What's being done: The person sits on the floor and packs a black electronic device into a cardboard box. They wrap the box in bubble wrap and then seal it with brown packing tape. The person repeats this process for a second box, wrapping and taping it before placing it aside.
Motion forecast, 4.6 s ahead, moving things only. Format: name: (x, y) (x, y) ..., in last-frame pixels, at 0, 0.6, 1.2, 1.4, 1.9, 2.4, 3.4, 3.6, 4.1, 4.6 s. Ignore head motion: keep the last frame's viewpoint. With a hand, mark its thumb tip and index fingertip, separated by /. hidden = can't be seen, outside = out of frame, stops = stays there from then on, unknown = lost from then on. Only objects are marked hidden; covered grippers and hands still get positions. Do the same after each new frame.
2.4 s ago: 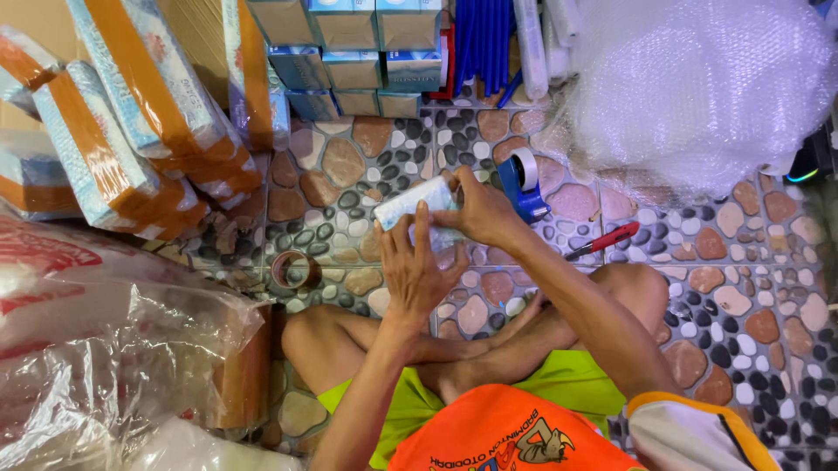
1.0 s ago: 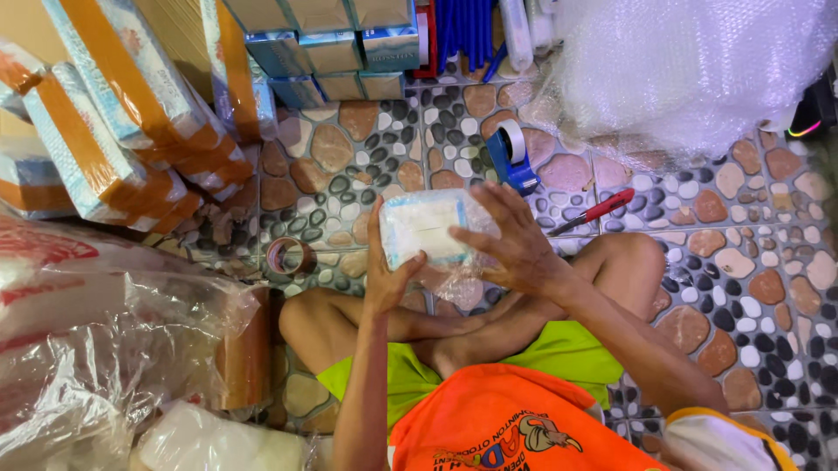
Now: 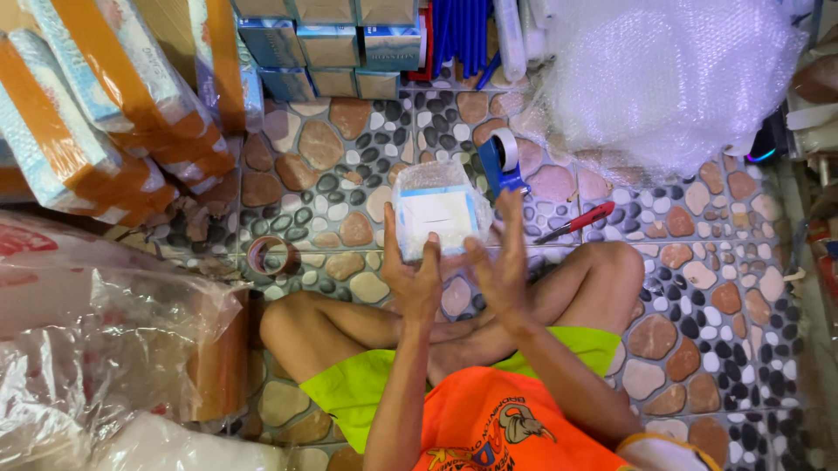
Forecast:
light blue Rosston box in bubble wrap: (436, 218) (432, 224) (428, 229) (437, 238) (436, 237) (439, 236) (434, 258) (432, 255) (434, 259) (428, 255)
left hand: (433, 238)/(390, 207) (468, 252)/(437, 232) (452, 253)/(433, 255) (453, 261)/(437, 238) (454, 254)/(441, 233) (460, 252)/(449, 238) (450, 277)/(410, 249) (449, 278)/(405, 253) (451, 278)/(399, 259) (450, 270)/(406, 258)
right hand: (468, 236)/(514, 192) (461, 279)/(456, 229) (434, 240)/(427, 238) (446, 261)/(442, 263) (537, 175)/(540, 168) (521, 209)/(528, 215) (522, 180)/(530, 174) (519, 182)/(522, 181) (535, 210)/(544, 214) (529, 200)/(551, 213)

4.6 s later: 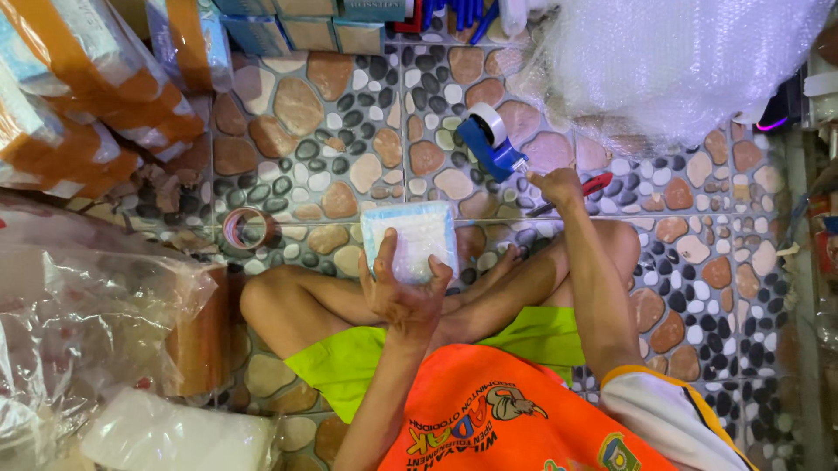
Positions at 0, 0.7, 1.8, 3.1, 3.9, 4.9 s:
light blue Rosston box in bubble wrap: (410, 242) (415, 230) (449, 235) (455, 236) (421, 202) (447, 191)
blue tape dispenser: (491, 143) (477, 150) (490, 145) (502, 139) (485, 125) (482, 70)
roll of brown packing tape: (249, 229) (249, 229) (249, 229) (249, 229) (249, 229) (412, 246)
left hand: (434, 257)/(386, 246) (458, 246)/(389, 275) (484, 267)/(446, 248) (483, 283)/(478, 215) (336, 196)/(334, 209) (414, 280)/(418, 274)
right hand: (523, 173)/(545, 187) (415, 254)/(444, 242) (509, 159)/(513, 155) (447, 187)/(425, 156) (486, 166)/(515, 147) (437, 261)/(456, 180)

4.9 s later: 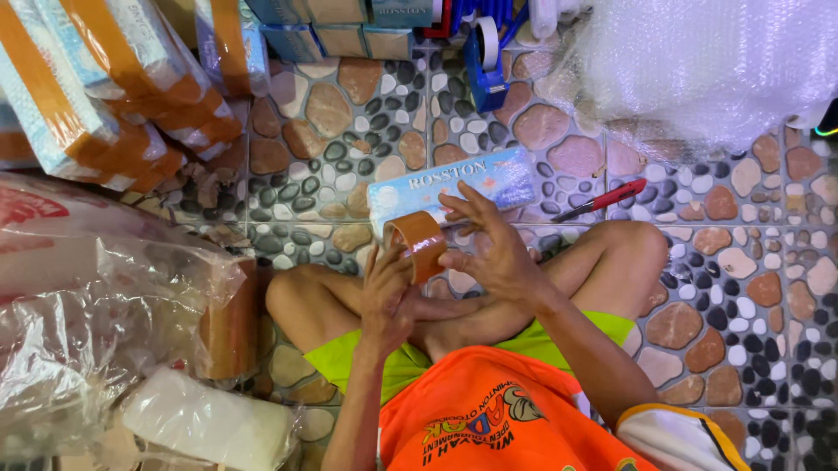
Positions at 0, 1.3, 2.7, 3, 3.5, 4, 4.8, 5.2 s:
roll of brown packing tape: (415, 246) (439, 271) (451, 289) (454, 290) (457, 291) (447, 278) (438, 267) (304, 229)
left hand: (419, 280)/(423, 275) (442, 305)/(446, 299) (443, 331)/(460, 314) (451, 325)/(463, 316) (448, 322)/(461, 314) (434, 318)/(446, 308) (439, 306)/(438, 296) (328, 241)/(317, 226)
right hand: (440, 262)/(462, 182) (464, 287)/(484, 230) (478, 296)/(483, 225) (481, 300)/(493, 235) (488, 293)/(504, 243) (489, 302)/(496, 295) (479, 283)/(478, 277) (585, 165)/(589, 171)

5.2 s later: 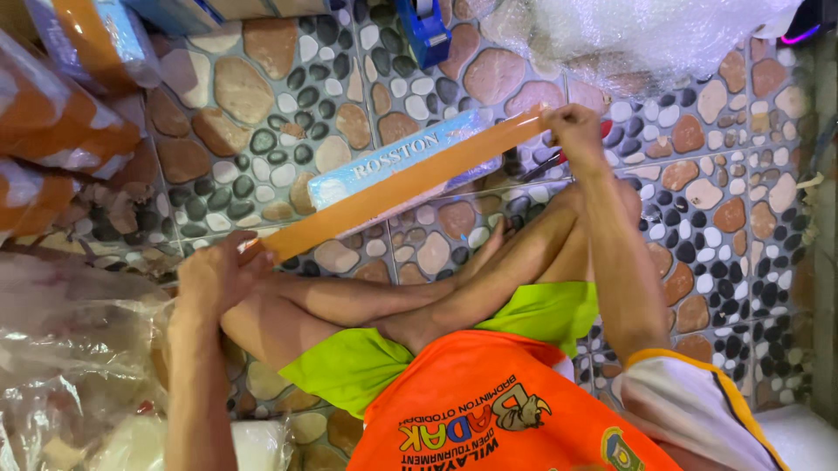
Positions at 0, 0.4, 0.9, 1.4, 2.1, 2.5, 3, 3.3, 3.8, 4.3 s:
light blue Rosston box in bubble wrap: (406, 170) (409, 184) (402, 166) (371, 260) (339, 220) (329, 192) (452, 157) (422, 169) stops
roll of brown packing tape: (238, 258) (310, 222) (313, 260) (306, 218) (435, 251) (436, 259) (332, 218) (331, 221) (327, 256) (300, 243)
red utility knife: (560, 156) (560, 156) (560, 156) (560, 156) (560, 156) (560, 156) (560, 156) (555, 157) (556, 123) (347, 249)
left hand: (272, 261)/(256, 243) (313, 220)/(311, 222) (305, 229)/(291, 195) (297, 229)/(259, 176) (266, 216)/(232, 178) (265, 160)/(234, 146) (423, 206)/(403, 156) (348, 218)/(332, 197) (357, 224)/(330, 224) (315, 232)/(306, 229)
right hand: (542, 121)/(547, 127) (493, 160)/(492, 146) (476, 158)/(482, 149) (406, 184)/(420, 159) (421, 256)/(435, 248) (410, 248)/(434, 257) (422, 243)/(419, 242) (564, 161)/(561, 134) (561, 154)/(560, 132) (362, 257)/(356, 248)

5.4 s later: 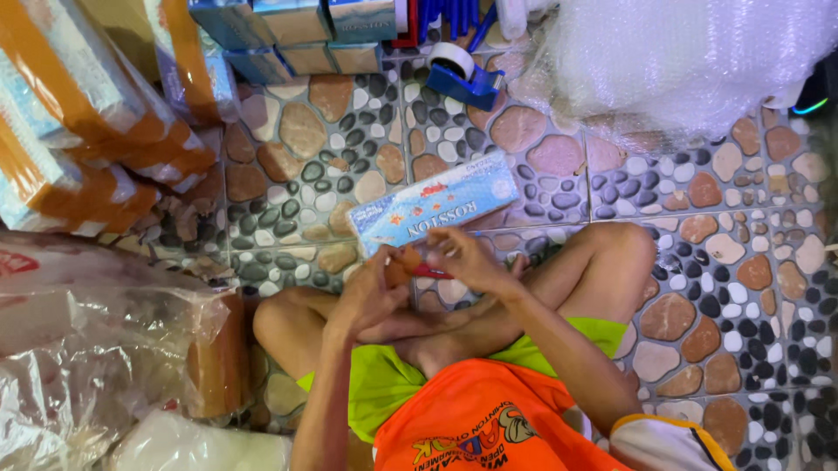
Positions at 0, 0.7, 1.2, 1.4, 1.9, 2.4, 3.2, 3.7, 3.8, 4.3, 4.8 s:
light blue Rosston box in bubble wrap: (435, 204) (431, 212) (437, 205) (424, 198) (485, 180) (455, 202) (451, 206) (451, 206) (451, 206) (451, 206) (459, 198)
roll of brown packing tape: (399, 266) (331, 250) (340, 242) (322, 241) (545, 121) (520, 147) (362, 268) (362, 256) (358, 259) (343, 254) (351, 231)
red utility knife: (429, 271) (429, 271) (429, 271) (429, 271) (429, 271) (429, 271) (410, 278) (414, 294) (425, 299) (382, 270) (400, 294)
left hand: (404, 285)/(397, 253) (336, 242)/(329, 240) (342, 225)/(339, 221) (340, 222)/(330, 195) (543, 136)/(525, 103) (527, 151)/(516, 133) (388, 247)/(357, 251) (388, 241)/(359, 238) (380, 246)/(362, 235) (353, 245)/(343, 244) (363, 219)/(349, 217)
right hand: (431, 251)/(433, 225) (505, 182)/(502, 180) (514, 170)/(507, 173) (483, 176)/(486, 190) (539, 187)/(582, 141) (533, 164)/(530, 159) (458, 259)/(462, 253) (433, 305)/(437, 290) (450, 306)/(454, 296) (388, 299)/(381, 267) (528, 206)/(490, 146)

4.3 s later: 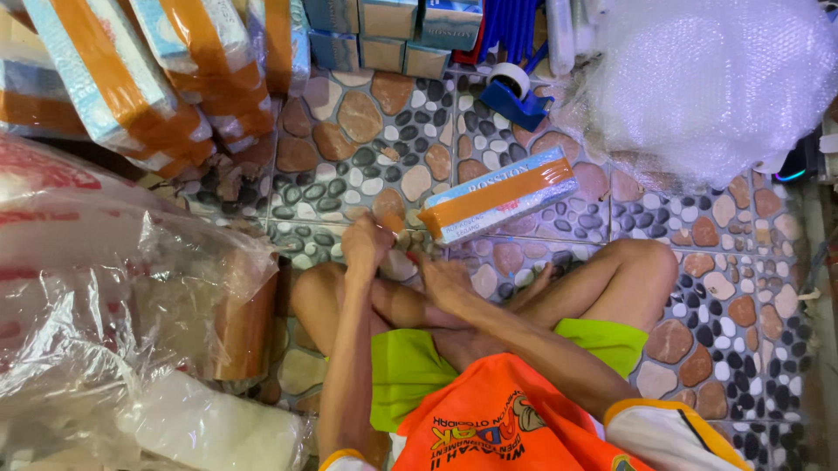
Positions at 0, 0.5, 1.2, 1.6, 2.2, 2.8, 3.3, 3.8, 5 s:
light blue Rosston box in bubble wrap: (500, 196) (494, 203) (191, 123) (191, 9) stops
light blue Rosston box in bubble wrap: (281, 46) (281, 46) (281, 46) (281, 46) (285, 9) (483, 225) (474, 205) (490, 201) (571, 161)
roll of brown packing tape: (380, 235) (395, 213) (370, 212) (355, 210) (348, 202) (361, 196) (410, 210) (412, 235) (573, 142)
red utility knife: (415, 256) (425, 287) stops
left hand: (388, 231)/(376, 229) (403, 207)/(387, 204) (366, 202)/(351, 196) (372, 206)/(356, 203) (362, 202)/(340, 207) (378, 199)/(348, 197) (422, 223)/(402, 206) (436, 259)/(435, 222) (577, 162)/(565, 131)
right hand: (420, 284)/(417, 253) (559, 218)/(534, 157) (254, 168)/(269, 114) (169, 40)/(169, 16) (313, 94)/(309, 86) (539, 206)/(534, 198) (540, 183)/(547, 169) (528, 209)/(530, 208) (536, 223)/(589, 162)

